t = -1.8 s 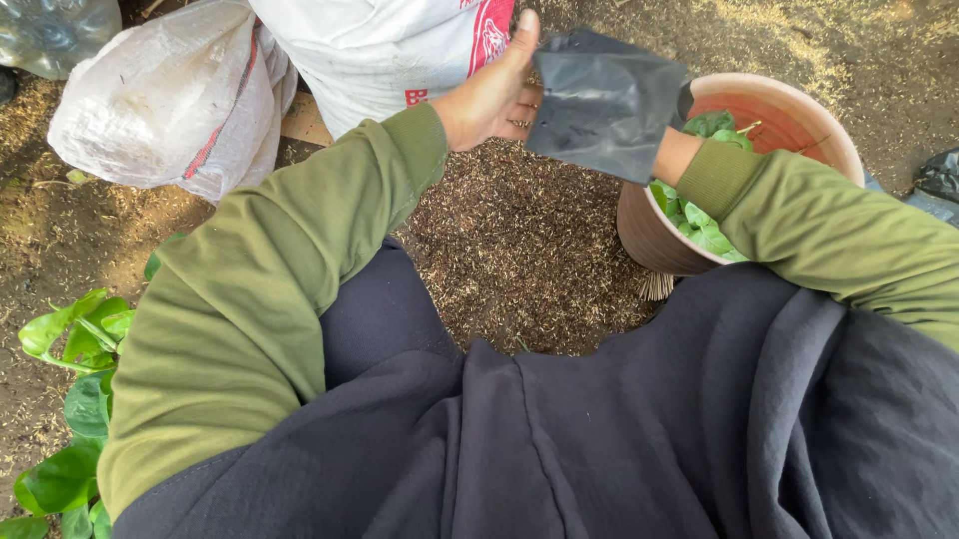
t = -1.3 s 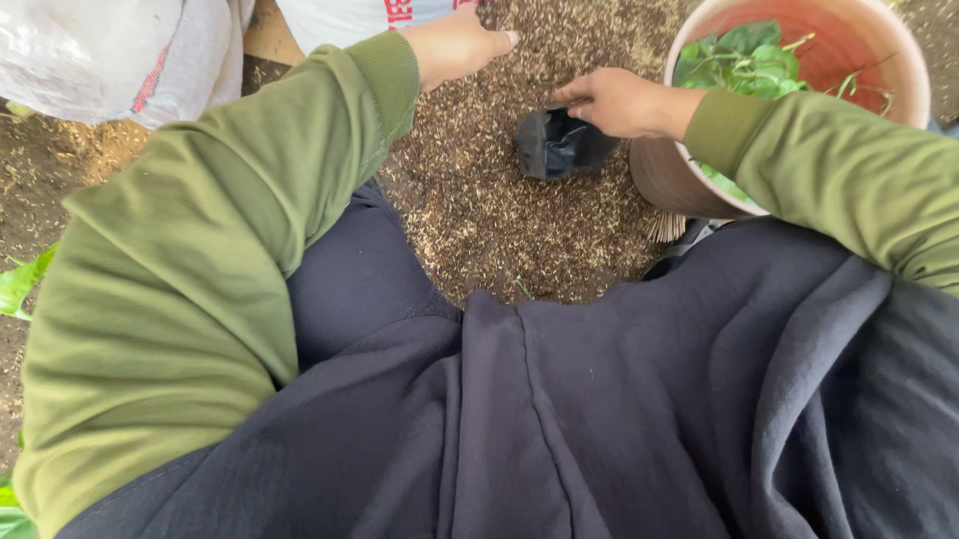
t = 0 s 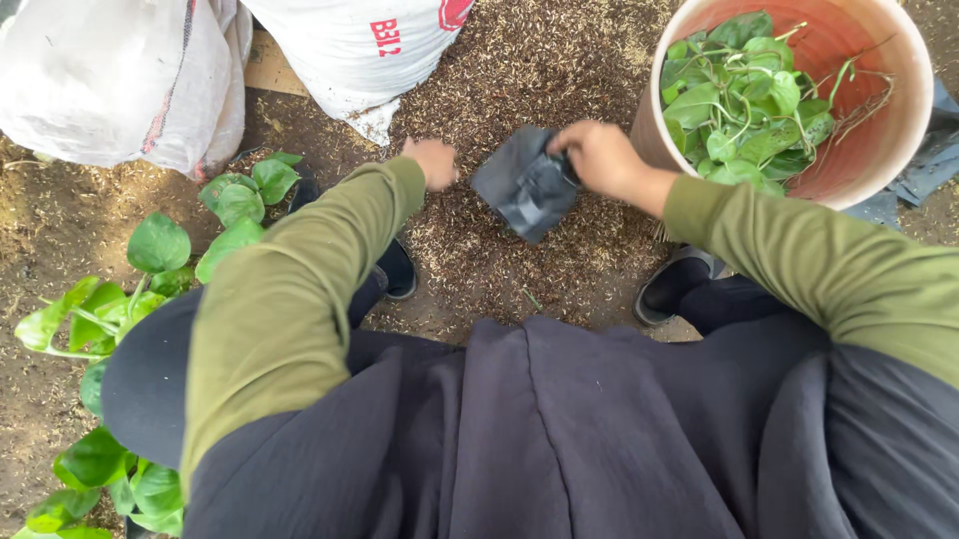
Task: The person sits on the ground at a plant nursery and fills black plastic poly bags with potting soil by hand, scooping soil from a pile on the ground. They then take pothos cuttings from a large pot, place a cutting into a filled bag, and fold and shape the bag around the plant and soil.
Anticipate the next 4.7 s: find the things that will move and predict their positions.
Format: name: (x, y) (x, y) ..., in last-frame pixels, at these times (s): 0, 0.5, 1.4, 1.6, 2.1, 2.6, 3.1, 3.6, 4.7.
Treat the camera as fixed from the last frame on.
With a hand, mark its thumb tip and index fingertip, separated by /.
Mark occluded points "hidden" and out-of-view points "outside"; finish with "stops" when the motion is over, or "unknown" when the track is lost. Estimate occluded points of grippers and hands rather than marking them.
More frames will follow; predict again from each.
black plastic poly bag: (527, 181) (501, 164) (532, 161) (532, 160) (537, 160) (536, 159) (516, 153) (511, 123) (512, 134)
left hand: (464, 175)/(456, 159) (473, 107)/(459, 98) (497, 151)/(498, 155) (495, 156)/(513, 155) (505, 170)/(524, 151) (505, 164)/(516, 141) (468, 155)/(478, 113) (470, 138)/(480, 89) (487, 150)/(492, 91)
right hand: (564, 150)/(544, 147) (528, 148)/(515, 127) (532, 178)/(525, 171) (520, 166)/(514, 150) (505, 147)/(506, 139) (499, 161)/(494, 153) (539, 93)/(532, 89) (507, 204)/(507, 162) (488, 114)/(503, 81)

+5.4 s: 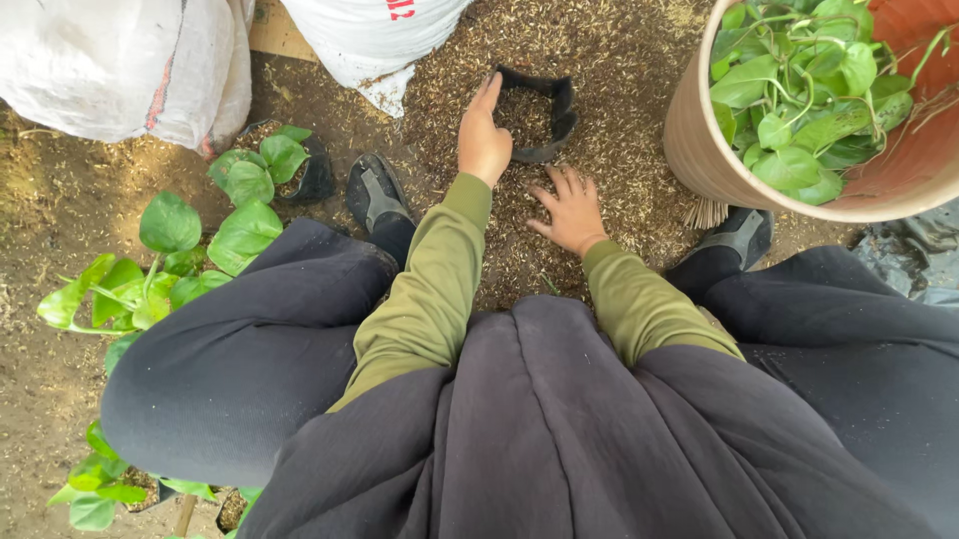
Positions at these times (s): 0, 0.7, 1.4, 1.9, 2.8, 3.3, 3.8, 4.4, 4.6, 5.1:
black plastic poly bag: (532, 115) (530, 114) (530, 126) (522, 124) (515, 127) (525, 151) (504, 134) (510, 137) (505, 138) (496, 149)
left hand: (497, 123)/(501, 55) (501, 125)/(515, 60) (492, 123)/(498, 58) (487, 116)/(486, 57) (484, 115)/(488, 67) (488, 112)/(502, 108) (461, 101)/(461, 82) (516, 120)/(504, 91) (495, 107)/(491, 91) (464, 103)/(457, 92)
right hand: (517, 216)/(522, 168) (583, 36)/(574, 22) (574, 63)/(565, 34) (536, 204)/(521, 179) (527, 98)/(535, 61) (533, 87)/(523, 103) (524, 81)/(529, 75) (519, 99)/(521, 90) (522, 99)/(520, 86) (514, 113)/(507, 97)

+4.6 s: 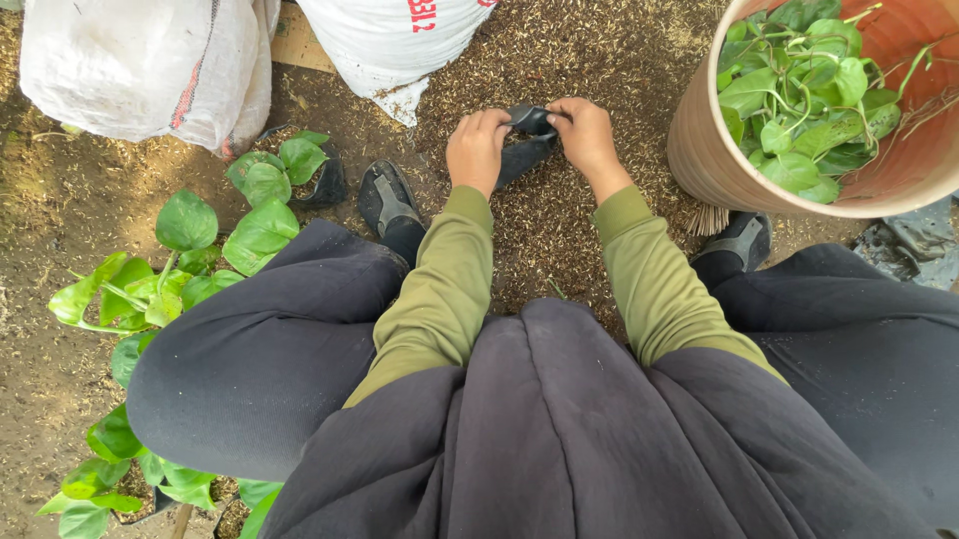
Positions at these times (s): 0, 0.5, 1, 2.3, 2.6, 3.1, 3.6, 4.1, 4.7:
black plastic poly bag: (523, 142) (513, 153) (522, 165) (508, 156) (514, 157) (530, 163) (509, 162) (508, 161) (521, 170)
left hand: (514, 113)/(511, 97) (484, 108)/(478, 97) (514, 122)/(520, 110) (492, 119)/(495, 106) (478, 121)/(485, 109) (529, 135)/(526, 124) (478, 120)/(485, 106) (472, 123)/(480, 111) (511, 124)/(505, 124)
right hand: (540, 105)/(538, 93) (531, 118)/(525, 104) (521, 115)/(520, 95) (517, 145)/(525, 105) (532, 118)/(527, 113) (531, 107)/(518, 116) (500, 140)/(528, 110) (521, 103)/(513, 127) (528, 118)/(527, 141)

